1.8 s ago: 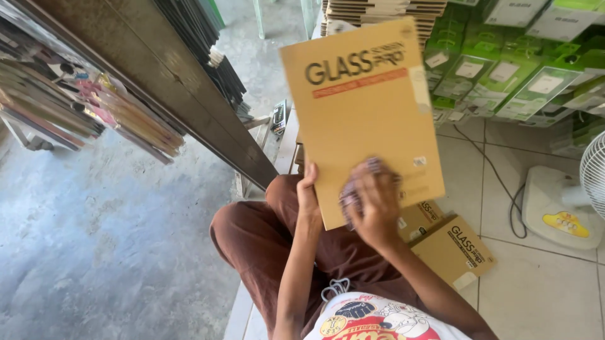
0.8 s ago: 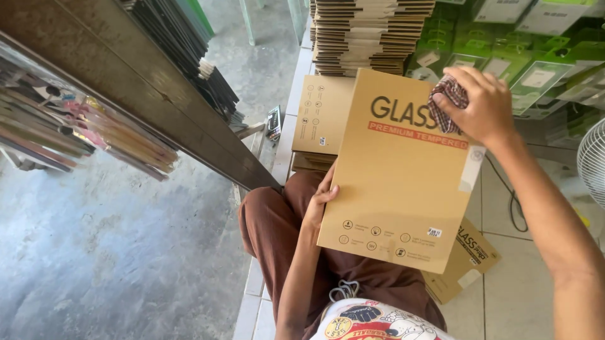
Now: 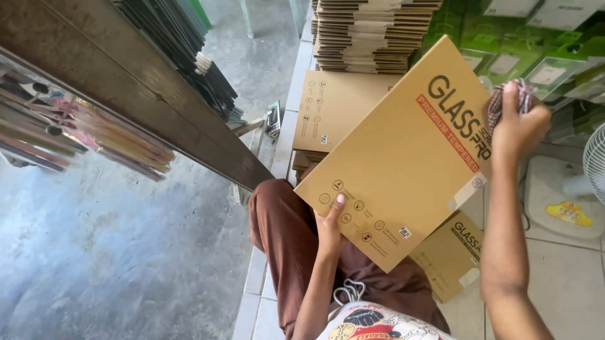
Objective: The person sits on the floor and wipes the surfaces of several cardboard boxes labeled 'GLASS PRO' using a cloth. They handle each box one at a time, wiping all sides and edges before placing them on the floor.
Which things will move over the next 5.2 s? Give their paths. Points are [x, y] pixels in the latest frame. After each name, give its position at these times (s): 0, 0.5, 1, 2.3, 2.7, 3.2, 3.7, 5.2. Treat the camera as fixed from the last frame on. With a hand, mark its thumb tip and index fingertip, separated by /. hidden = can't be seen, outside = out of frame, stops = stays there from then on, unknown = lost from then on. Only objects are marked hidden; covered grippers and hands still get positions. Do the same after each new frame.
large tan GLASS PRO cardboard box: [406, 156] [401, 183] [379, 162] [408, 130] [440, 155] [443, 164] [452, 167] [401, 163]
red and white checkered cloth: [508, 102] [456, 96] [455, 75] [374, 192] [438, 181] [501, 116] [545, 120] [466, 76]
left hand: [340, 201]/[335, 190] [346, 207]/[348, 212] [311, 198]/[310, 197] [355, 203]/[353, 197] [382, 231]/[382, 202] [386, 247]/[380, 218] [365, 237]/[352, 227] [341, 246]/[341, 223]
right hand: [511, 85]/[512, 106] [432, 101]/[437, 83] [443, 75]/[451, 47] [360, 211]/[359, 196] [445, 178]/[434, 153] [512, 112]/[513, 115] [521, 154]/[542, 110] [465, 62]/[458, 75]

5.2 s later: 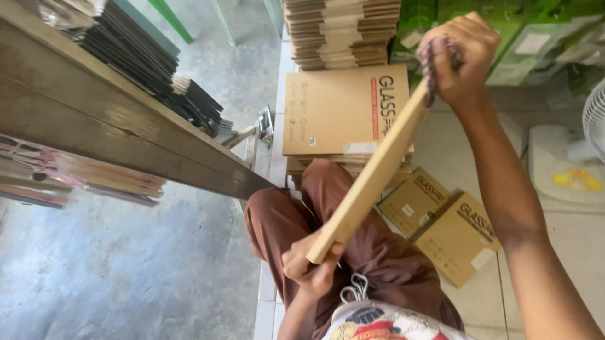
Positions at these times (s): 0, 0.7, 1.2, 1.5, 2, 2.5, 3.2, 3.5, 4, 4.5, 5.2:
large tan GLASS PRO cardboard box: [383, 162] [382, 158] [453, 148] [462, 159] [442, 152] [450, 146] [444, 153] [436, 113] [404, 128] [414, 125] [416, 118]
red and white checkered cloth: [437, 64] [451, 80] [520, 111] [545, 152] [452, 170] [409, 185] [456, 157] [396, 130] [422, 130] [495, 97] [443, 110]
left hand: [336, 254]/[332, 231] [325, 231]/[321, 243] [369, 203]/[354, 176] [405, 175]/[402, 162] [397, 187]/[395, 173] [401, 184]/[392, 171] [382, 180]/[377, 178] [364, 154]/[352, 141] [342, 149]/[332, 147] [348, 152]/[336, 147] [348, 145]/[340, 150]
right hand: [432, 51]/[429, 64] [462, 60]/[454, 56] [529, 79]/[535, 79] [548, 144]/[546, 127] [429, 199]/[439, 174] [394, 202]/[398, 186] [443, 165]/[441, 153] [368, 154]/[379, 136] [421, 128]/[421, 126] [488, 91]/[493, 94] [441, 114]/[436, 109]

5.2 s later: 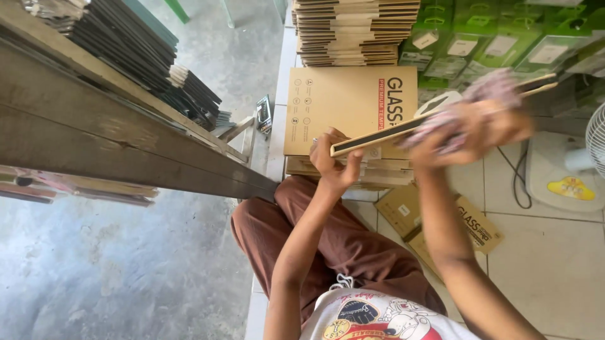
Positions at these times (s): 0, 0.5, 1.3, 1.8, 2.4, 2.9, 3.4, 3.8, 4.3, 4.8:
large tan GLASS PRO cardboard box: [435, 119] [437, 121] [459, 124] [457, 124] [422, 133] [407, 147] [439, 136] [410, 133] [409, 129] [414, 120]
red and white checkered cloth: [468, 113] [539, 85] [441, 150] [433, 144] [508, 102] [483, 137] [383, 129] [494, 113] [515, 110] [410, 112]
left hand: [358, 144]/[347, 148] [362, 148]/[348, 153] [384, 160]/[373, 158] [378, 164]/[363, 164] [347, 180]/[338, 178] [312, 160]/[272, 154] [357, 131]/[347, 119] [334, 135]/[319, 124] [320, 129]/[317, 134] [317, 116]/[316, 123]
right hand: [465, 118]/[459, 110] [538, 89]/[530, 90] [423, 170]/[430, 145] [406, 171]/[410, 146] [493, 94]/[511, 83] [508, 116]/[504, 124] [363, 131]/[378, 114] [476, 104]/[479, 98] [507, 103]/[516, 103] [400, 99]/[405, 95]

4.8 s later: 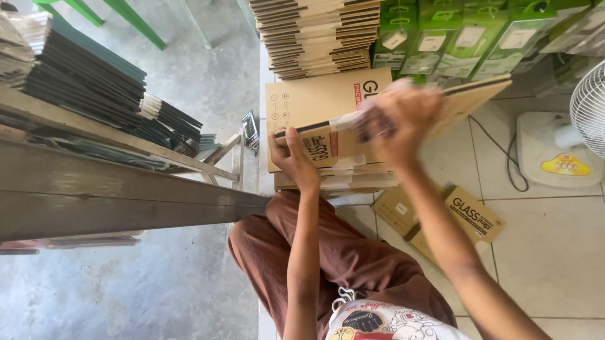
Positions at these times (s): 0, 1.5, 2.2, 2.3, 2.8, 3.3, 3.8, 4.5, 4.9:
large tan GLASS PRO cardboard box: [388, 123] [417, 83] [417, 103] [398, 108] [419, 96] [382, 97] [364, 93] [341, 90] [355, 105]
red and white checkered cloth: [383, 115] [539, 19] [320, 123] [355, 108] [365, 94] [341, 122] [391, 102] [344, 143] [349, 56]
left hand: [291, 131]/[293, 138] [302, 138]/[308, 126] [324, 137]/[317, 122] [322, 131]/[311, 121] [333, 124]/[335, 114] [307, 132]/[313, 123] [278, 131]/[286, 138] [244, 157]/[252, 145] [251, 163]/[260, 152]
right hand: [371, 104]/[375, 99] outside [306, 96]/[324, 96] [332, 83]/[349, 80] [330, 102]/[337, 91] [324, 122]/[344, 112] [395, 87]/[422, 70] [341, 140]/[339, 118] [351, 58]/[356, 15]

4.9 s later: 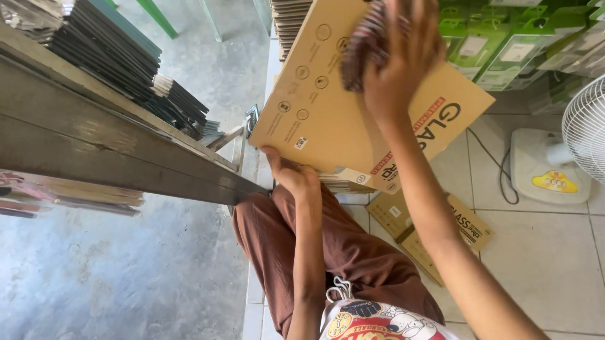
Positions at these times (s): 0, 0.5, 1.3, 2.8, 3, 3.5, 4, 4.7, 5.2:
large tan GLASS PRO cardboard box: [369, 99] [381, 105] [325, 160] [296, 170] [334, 143] [336, 180] [327, 188] [393, 150] [417, 169]
red and white checkered cloth: [371, 47] [368, 130] [377, 225] [358, 147] [316, 232] [323, 248] [411, 139] [485, 129] [406, 138]
left hand: [262, 147]/[270, 139] [258, 163]/[259, 148] [254, 166]/[269, 160] [277, 154]/[301, 162] [293, 167]/[317, 177] [242, 156]/[270, 169] [229, 167]/[246, 181] [299, 142]/[312, 124] [346, 173]/[372, 145]
right hand: [371, 50]/[382, 7] [341, 144]/[345, 118] [369, 233]/[354, 206] [352, 151]/[368, 120] [318, 247]/[305, 213] [336, 275]/[310, 234] [395, 128]/[412, 111] [486, 125]/[514, 108] [374, 161]/[383, 139]

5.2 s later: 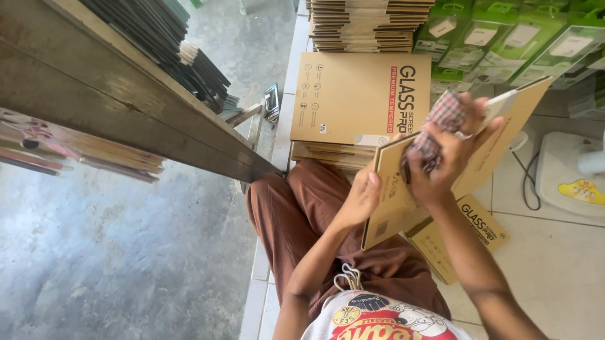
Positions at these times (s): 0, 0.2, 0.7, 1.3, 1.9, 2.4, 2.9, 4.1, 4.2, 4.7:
large tan GLASS PRO cardboard box: [449, 165] [447, 146] [441, 164] [428, 152] [427, 159] [439, 153] [426, 167] [405, 177] [404, 180] [417, 163]
red and white checkered cloth: [437, 132] [391, 183] [389, 174] [452, 135] [358, 173] [358, 212] [357, 143] [483, 113] [500, 112] [522, 95]
left hand: [373, 162]/[402, 136] [348, 141]/[379, 126] [349, 162]/[364, 145] [325, 160]/[342, 149] [332, 179]/[359, 150] [317, 152]/[325, 120] [340, 155]/[348, 129] [308, 174]/[311, 150] [303, 177]/[309, 153] [366, 233]/[367, 222]
right hand: [401, 154]/[411, 131] [376, 194]/[383, 174] [371, 193]/[374, 170] [431, 133]/[460, 109] [355, 168]/[376, 131] [346, 215]/[356, 186] [355, 132]/[373, 97] [482, 94]/[495, 78] [502, 96]/[508, 86] [530, 78]/[529, 83]

